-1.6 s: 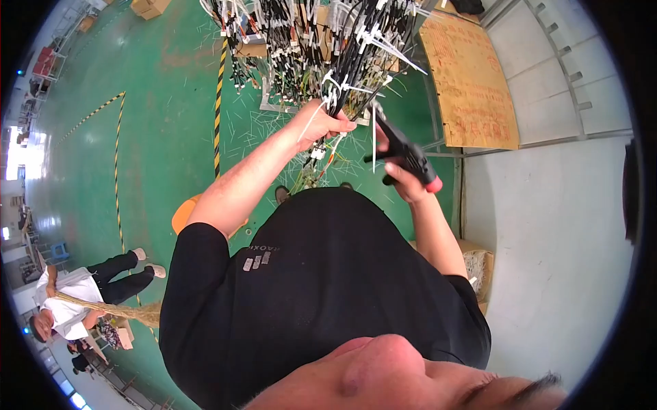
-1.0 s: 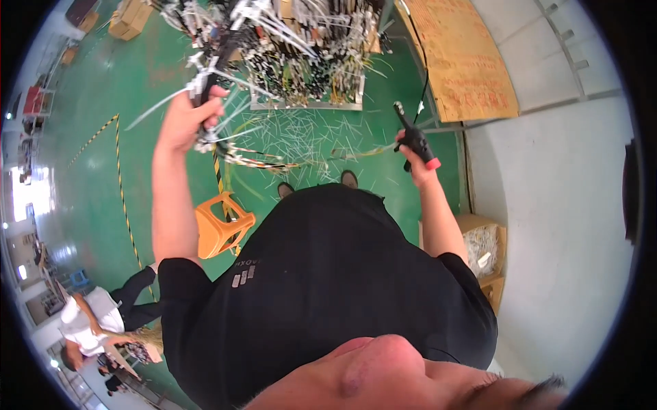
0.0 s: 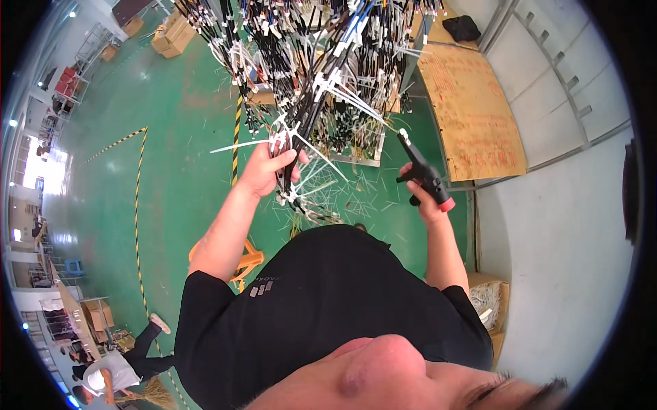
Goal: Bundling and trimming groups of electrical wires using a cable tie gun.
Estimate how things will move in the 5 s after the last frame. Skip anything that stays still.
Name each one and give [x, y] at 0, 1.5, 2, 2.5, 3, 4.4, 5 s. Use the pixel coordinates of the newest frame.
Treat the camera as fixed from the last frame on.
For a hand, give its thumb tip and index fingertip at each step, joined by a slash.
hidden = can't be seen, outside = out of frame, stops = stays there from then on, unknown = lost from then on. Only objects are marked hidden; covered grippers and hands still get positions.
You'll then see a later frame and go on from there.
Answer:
black cable tie gun with red cap: [424, 175] [399, 138] [402, 128] [395, 136] [385, 146] [386, 122] [390, 118]
bundle of black wires with white cable ties: [300, 121] [290, 117] [284, 111] [293, 110] [285, 107] [295, 98] [312, 95]
left hand: [294, 151]/[298, 150] [284, 150]/[294, 147] [278, 137]/[284, 145] [287, 144]/[288, 146] [290, 143]/[277, 132] [289, 131]/[291, 129] [324, 138]/[312, 117]
right hand: [407, 184]/[409, 167] [375, 143]/[378, 128] [376, 145]/[370, 118] [367, 152]/[369, 139] [367, 144]/[368, 115] [357, 139]/[352, 109] [360, 136]/[345, 108]

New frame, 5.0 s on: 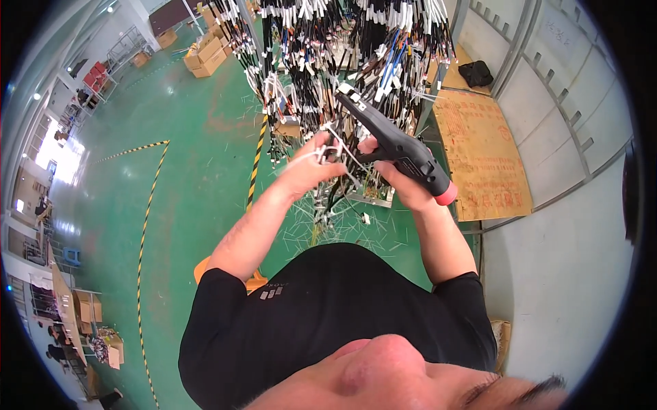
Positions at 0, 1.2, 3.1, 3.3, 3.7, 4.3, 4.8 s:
black cable tie gun with red cap: [404, 152] [417, 166] [405, 172] [396, 180] [414, 176] [393, 185] [382, 190]
bundle of black wires with white cable ties: [339, 129] [343, 124] [339, 120] [339, 123] [352, 153] [340, 148] [334, 145]
left hand: [346, 168]/[337, 148] [343, 151]/[336, 142] [335, 143]/[327, 139] [339, 146]/[335, 139] [329, 204]/[354, 180] [317, 167]/[329, 147] [304, 159]/[326, 147]
right hand: [378, 165]/[369, 140] [394, 182]/[390, 156] [386, 180]/[388, 169] [390, 174]/[390, 156] [389, 185]/[392, 165] [376, 199]/[372, 181] [367, 201]/[364, 182]

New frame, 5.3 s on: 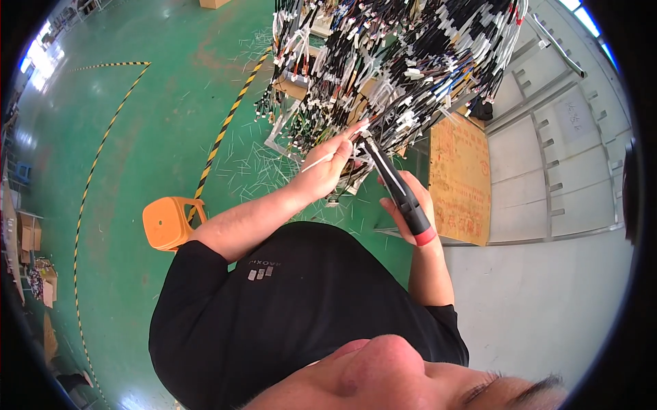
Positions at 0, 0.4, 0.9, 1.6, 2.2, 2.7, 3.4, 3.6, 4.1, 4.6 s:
black cable tie gun with red cap: [401, 195] [398, 198] [408, 200] [381, 210] [415, 200] [414, 204] [387, 212] [415, 191] [393, 215] [393, 212]
left hand: [351, 140]/[364, 124] [352, 145]/[362, 125] [363, 161]/[370, 155] [367, 169]/[365, 146] [361, 154]/[356, 147] [357, 153]/[352, 146] [358, 143]/[359, 147] [356, 142]/[356, 147] [356, 147]/[358, 141] [353, 149]/[358, 141]
right hand: [381, 200]/[384, 178] [382, 202]/[391, 186] [382, 204]/[390, 181] [397, 202]/[393, 178] [397, 206]/[398, 185] [397, 208]/[398, 188] [378, 215]/[381, 190] [404, 211]/[382, 188] [374, 222]/[378, 198] [373, 215]/[379, 206]

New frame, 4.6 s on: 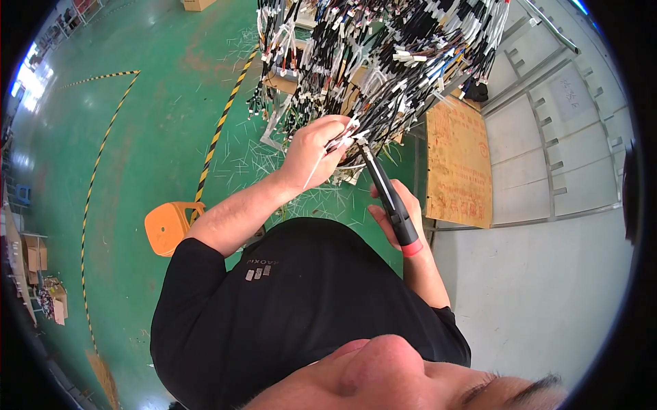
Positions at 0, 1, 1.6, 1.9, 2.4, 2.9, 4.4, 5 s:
black cable tie gun with red cap: [392, 202] [416, 185] [401, 190] [426, 198] [385, 212] [372, 211] [434, 195] [409, 208]
bundle of black wires with white cable ties: [369, 119] [363, 122] [363, 126] [355, 120] [373, 136] [374, 139] [358, 131] [357, 132]
left hand: [347, 140]/[351, 132] [355, 160]/[360, 140] [360, 169]/[358, 146] [357, 157]/[350, 141] [368, 178]/[370, 158] [369, 181]/[370, 165] [354, 170]/[353, 154] [352, 164]/[353, 155]
right hand: [372, 206]/[378, 197] [388, 189]/[395, 166] [377, 205]/[378, 179] [398, 210]/[404, 186] [362, 221]/[371, 184] [353, 225]/[353, 193] [410, 205]/[415, 173] [401, 211]/[397, 191]

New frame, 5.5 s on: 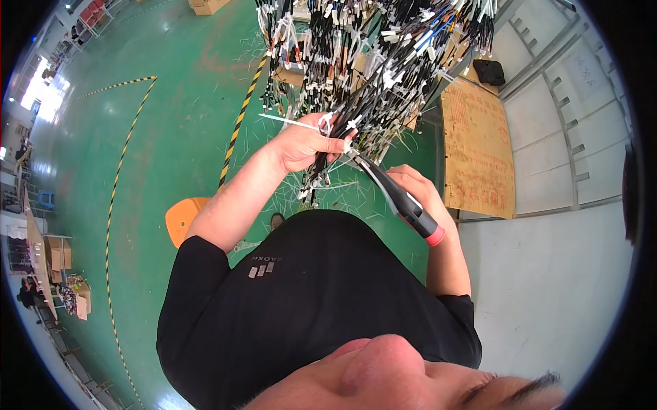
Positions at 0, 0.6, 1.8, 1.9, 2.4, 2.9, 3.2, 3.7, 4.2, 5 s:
black cable tie gun with red cap: [402, 202] [392, 200] [410, 170] [413, 172] [416, 188] [418, 186] [418, 181] [413, 195] [410, 197] [408, 202]
bundle of black wires with white cable ties: [349, 113] [350, 115] [358, 111] [356, 111] [358, 110] [359, 111] [359, 110] [361, 109] stops
left hand: [347, 147]/[351, 133] [347, 150]/[350, 139] [343, 137]/[348, 138] [342, 138]/[346, 138] [343, 142]/[352, 137] [344, 145]/[351, 140] [346, 143]/[348, 142] [351, 146]/[350, 145] stops
right hand: [389, 202]/[386, 181] [391, 195]/[390, 180] [386, 192]/[384, 168] [389, 191]/[386, 169] [408, 196]/[398, 172] [404, 194]/[397, 172] [407, 198]/[397, 174] [404, 194]/[398, 173] [406, 196]/[401, 173] [406, 199]/[403, 179]

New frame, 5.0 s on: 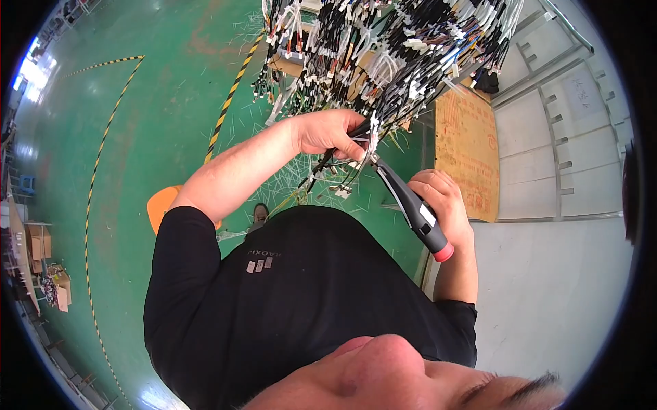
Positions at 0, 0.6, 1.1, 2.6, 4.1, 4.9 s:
black cable tie gun with red cap: [415, 209] [405, 206] [409, 210] [401, 208] [400, 99] [406, 178]
bundle of black wires with white cable ties: [381, 112] [375, 112] [376, 113] [375, 115] [352, 87] [382, 118]
left hand: [363, 162]/[365, 150] [356, 159]/[360, 147] [354, 163]/[354, 152] [355, 170]/[352, 154] [337, 134]/[327, 123] [383, 168]/[383, 158]
right hand: [413, 206]/[412, 187] [404, 201]/[403, 182] [406, 204]/[405, 187] [402, 204]/[400, 187] [384, 116]/[383, 91] [379, 199]/[386, 163]

